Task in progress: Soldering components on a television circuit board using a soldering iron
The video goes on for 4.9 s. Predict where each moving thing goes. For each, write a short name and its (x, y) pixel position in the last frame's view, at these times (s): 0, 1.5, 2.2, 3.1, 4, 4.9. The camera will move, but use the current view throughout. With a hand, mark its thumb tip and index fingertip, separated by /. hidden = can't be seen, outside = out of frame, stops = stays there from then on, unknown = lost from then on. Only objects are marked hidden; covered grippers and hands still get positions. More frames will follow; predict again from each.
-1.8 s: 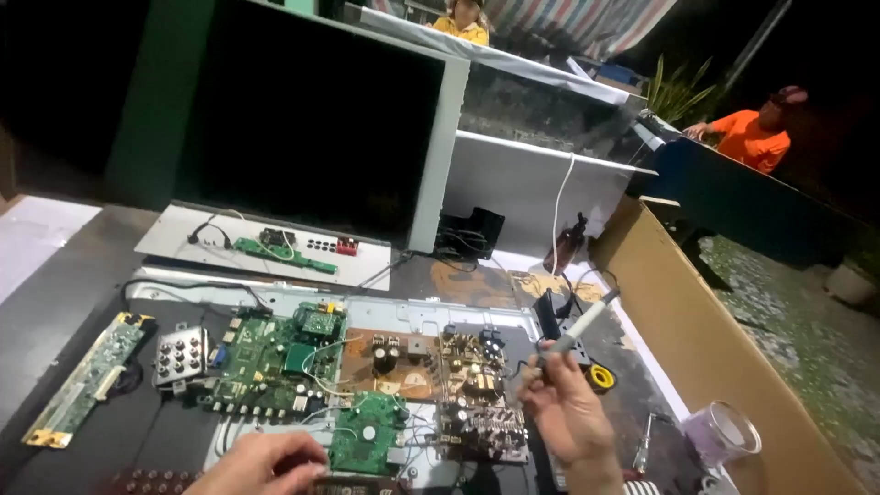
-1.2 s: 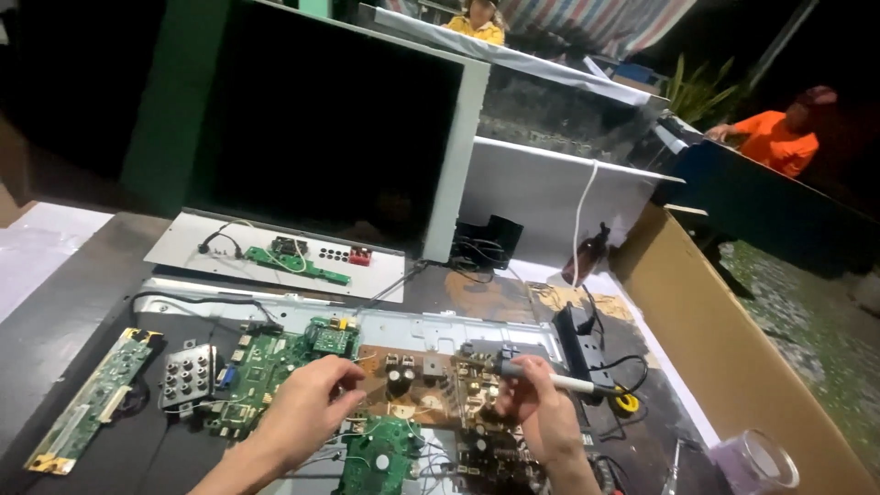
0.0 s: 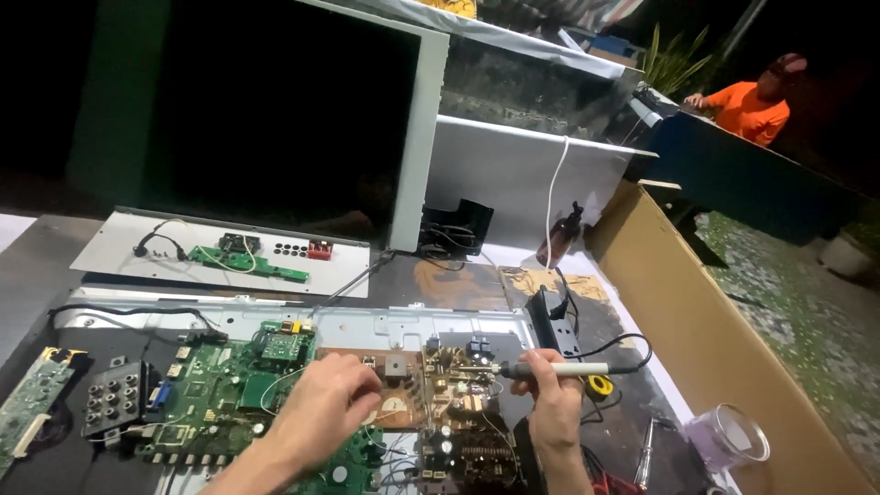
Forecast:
white and grey soldering iron: (542, 368) (547, 375) (544, 390) (535, 398) stops
left hand: (377, 403)/(378, 400) (470, 411)/(465, 401) (450, 375)/(447, 341) (446, 365)/(443, 332) (458, 431)/(453, 413) (460, 435)/(469, 389)
right hand: (534, 353)/(524, 364) (532, 363)/(526, 367) (521, 375)/(514, 382) stops

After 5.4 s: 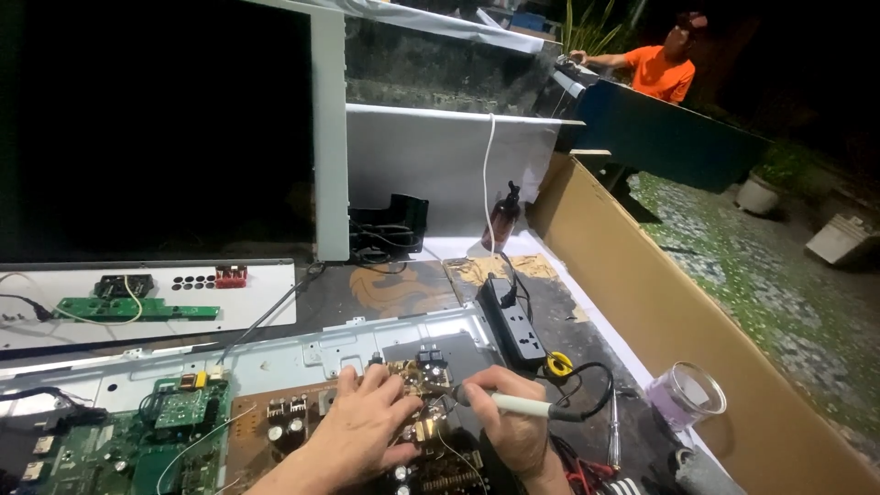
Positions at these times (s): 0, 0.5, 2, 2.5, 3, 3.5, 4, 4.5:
white and grey soldering iron: (494, 400) (493, 401) (491, 405) (490, 425) (497, 407) stops
left hand: (417, 456)/(414, 406) (418, 456)/(415, 407) (389, 395)/(388, 350) (388, 385)/(385, 362) (382, 389)/(383, 365) (380, 391)/(383, 345) (382, 392)/(381, 354) (388, 385)/(391, 350)
right hand: (469, 384)/(465, 394) (467, 384)/(464, 396) (464, 387)/(464, 402) (458, 410)/(456, 400) (481, 406)/(472, 396) (487, 398)/(481, 401) stops

